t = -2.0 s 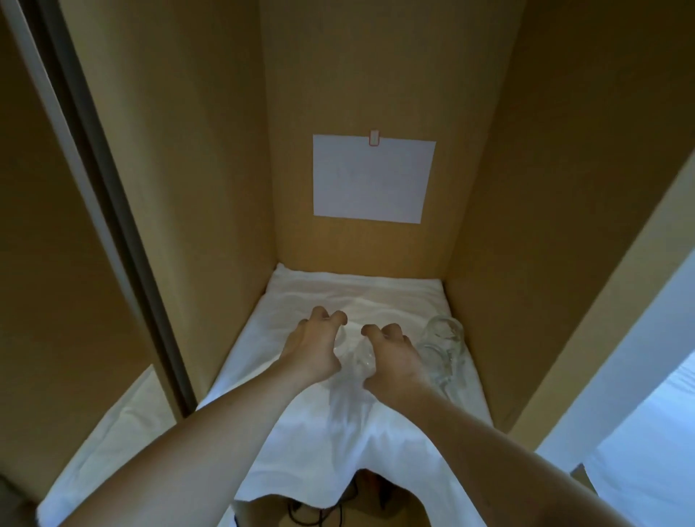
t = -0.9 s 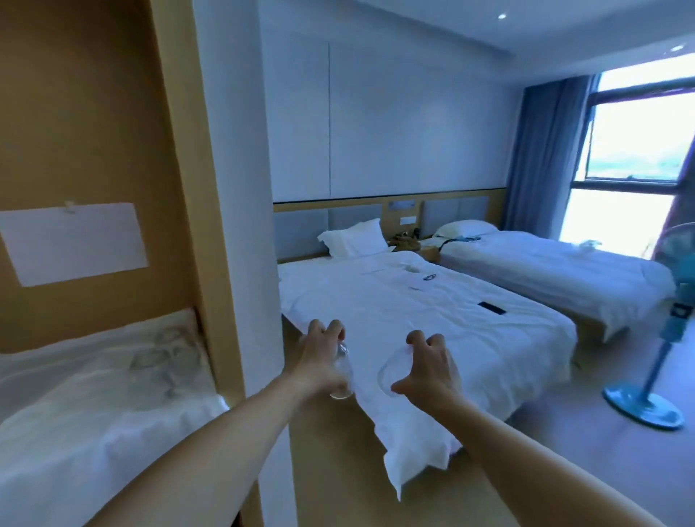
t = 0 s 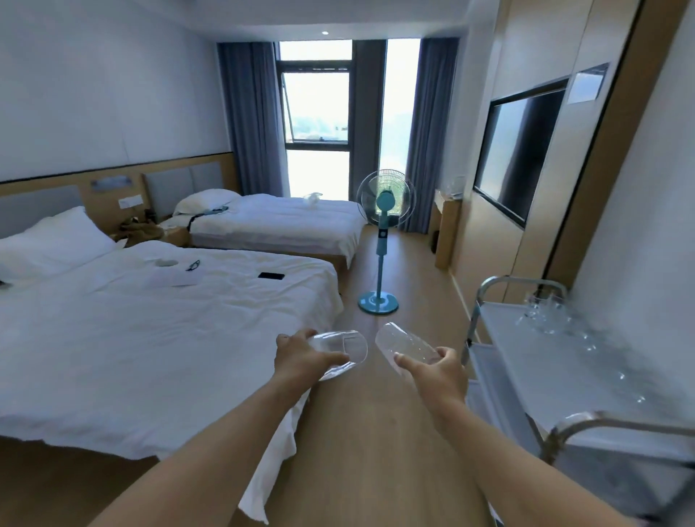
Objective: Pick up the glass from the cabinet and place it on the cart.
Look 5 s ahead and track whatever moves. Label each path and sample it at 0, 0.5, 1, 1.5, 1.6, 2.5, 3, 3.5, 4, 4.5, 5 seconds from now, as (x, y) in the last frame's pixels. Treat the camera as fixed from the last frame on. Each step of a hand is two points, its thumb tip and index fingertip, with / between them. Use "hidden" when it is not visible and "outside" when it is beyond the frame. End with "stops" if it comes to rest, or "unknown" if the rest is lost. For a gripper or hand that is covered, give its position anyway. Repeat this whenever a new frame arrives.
tall clear drinking glass: (339, 353) (376, 315) (402, 272) (407, 257) (407, 252) (416, 239) (448, 263) (459, 292) (460, 310) (468, 315) (464, 322)
tall clear drinking glass: (404, 350) (426, 327) (442, 284) (438, 268) (433, 263) (430, 252) (457, 276) (464, 301) (464, 317) (473, 326) (469, 332)
left hand: (347, 357)/(316, 331) (387, 325)/(360, 307) (411, 284)/(387, 269) (416, 275)/(399, 262) (415, 271)/(401, 257) (428, 267)/(424, 263) (449, 288)/(451, 283) (457, 312)/(457, 308) (458, 328)/(460, 326) (471, 341)/(477, 336) (486, 351)/(496, 341)
right hand: (395, 352)/(435, 347) (417, 334)/(446, 342) (432, 292)/(457, 299) (431, 281)/(455, 285) (427, 280)/(447, 282) (431, 281)/(453, 289) (450, 300)/(468, 308) (453, 319)/(470, 328) (455, 334)/(467, 342) (474, 348)/(491, 364) (490, 357)/(509, 369)

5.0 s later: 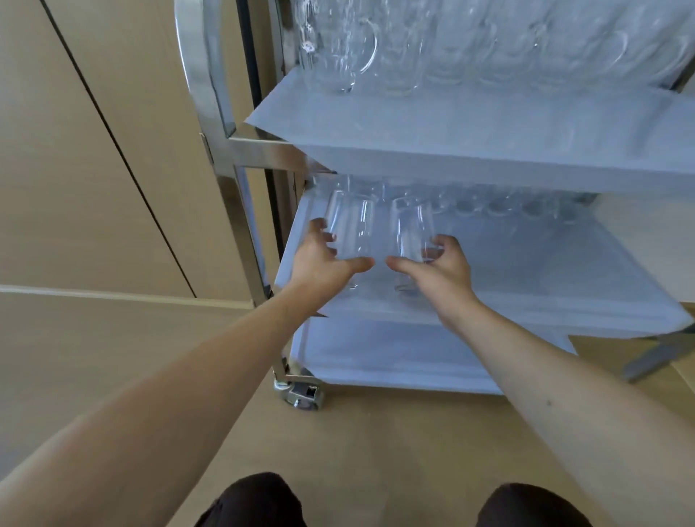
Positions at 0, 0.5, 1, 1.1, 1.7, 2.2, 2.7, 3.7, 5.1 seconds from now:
tall clear drinking glass: (350, 236) (340, 229) (341, 206) (339, 203) (334, 199) (339, 197) (339, 197) hidden hidden
tall clear drinking glass: (412, 241) (386, 235) (378, 210) (376, 207) (366, 202) (372, 200) (372, 200) hidden hidden
left hand: (374, 254)/(326, 220) (367, 241)/(323, 205) (362, 221)/(321, 184) (360, 217)/(320, 182) (350, 208)/(319, 186) (350, 208)/(305, 184) (356, 257)/(318, 231) unknown
right hand: (387, 256)/(427, 235) (372, 241)/(410, 219) (360, 225)/(395, 194) (357, 220)/(392, 190) (350, 216)/(386, 191) (352, 222)/(386, 200) (377, 268)/(399, 242) unknown

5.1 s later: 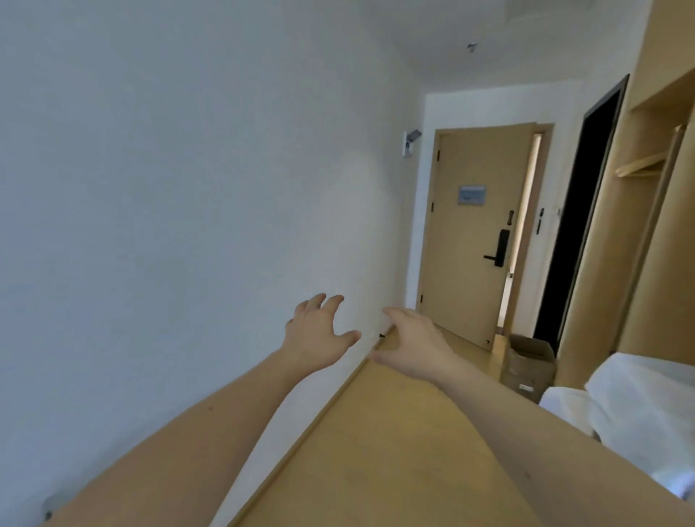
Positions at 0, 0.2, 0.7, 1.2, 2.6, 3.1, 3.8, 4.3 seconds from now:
left hand: (357, 330)/(336, 293) (385, 307)/(370, 275) (420, 282)/(415, 258) (464, 283)/(461, 265) (624, 319)/(640, 309) outside outside outside
right hand: (366, 352)/(385, 304) (393, 329)/(413, 291) (425, 300)/(449, 276) (466, 299)/(486, 281) (620, 338)/(665, 337) (677, 377)/outside outside outside

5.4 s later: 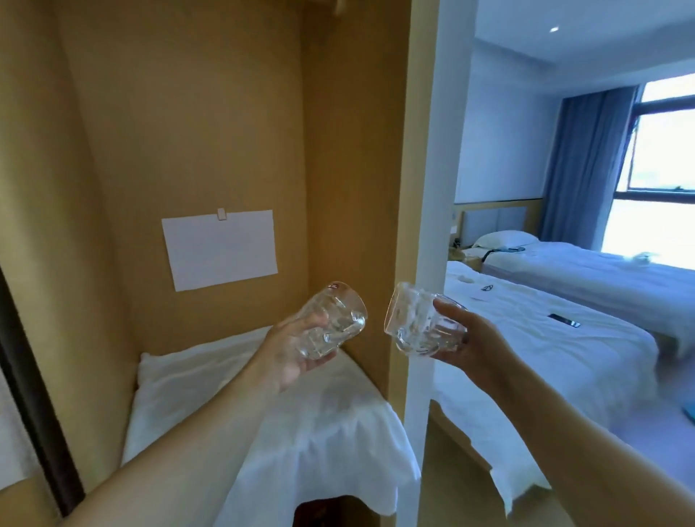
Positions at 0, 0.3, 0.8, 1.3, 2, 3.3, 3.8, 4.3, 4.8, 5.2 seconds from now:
glass mug with red sticker: (330, 321) (428, 303) (616, 300) outside outside outside outside outside outside outside
clear glass mug with handle: (421, 321) (529, 307) outside outside outside outside outside outside outside outside
left hand: (330, 322)/(326, 308) (425, 306)/(417, 287) (611, 297)/(602, 292) outside outside outside outside outside outside outside
right hand: (431, 307)/(429, 307) (557, 297)/(523, 292) outside outside outside outside outside outside outside outside

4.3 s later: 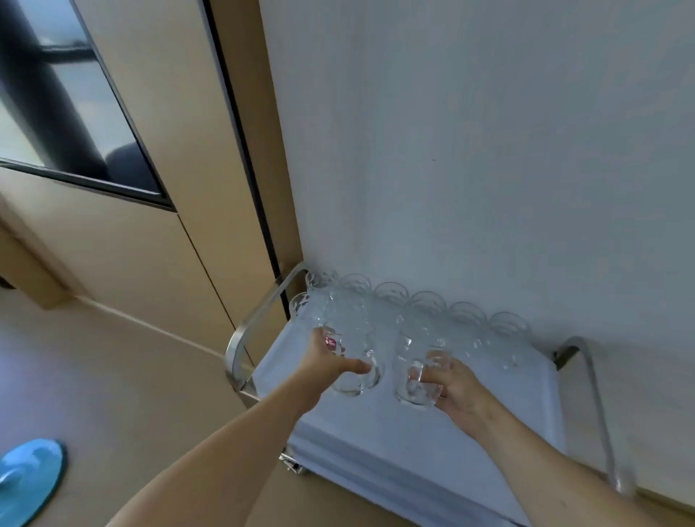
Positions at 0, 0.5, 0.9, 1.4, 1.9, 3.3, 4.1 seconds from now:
glass mug with red sticker: (351, 360) (388, 347) (397, 335) (390, 331) (383, 321) (373, 301) (390, 308)
clear glass mug with handle: (419, 371) (440, 372) (438, 368) (424, 363) (416, 353) (423, 343) (411, 346)
left hand: (371, 369)/(339, 336) (400, 380)/(374, 347) (405, 378)/(378, 342) (388, 370)/(373, 325) (383, 359)/(371, 317) (349, 343)/(345, 339) (417, 320)/(425, 317)
right hand: (408, 378)/(416, 358) (425, 384)/(441, 363) (421, 393)/(444, 356) (414, 392)/(431, 353) (416, 384)/(427, 348) (358, 335)/(383, 302) (403, 369)/(428, 334)

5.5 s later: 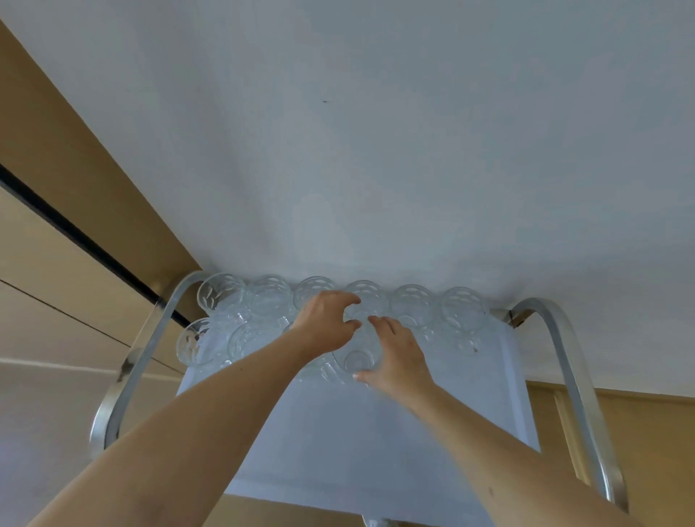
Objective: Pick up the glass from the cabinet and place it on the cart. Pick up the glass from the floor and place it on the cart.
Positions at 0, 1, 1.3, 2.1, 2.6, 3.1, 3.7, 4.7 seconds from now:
left hand: (358, 319)/(357, 297) outside unknown
right hand: (350, 372)/(370, 314) outside unknown

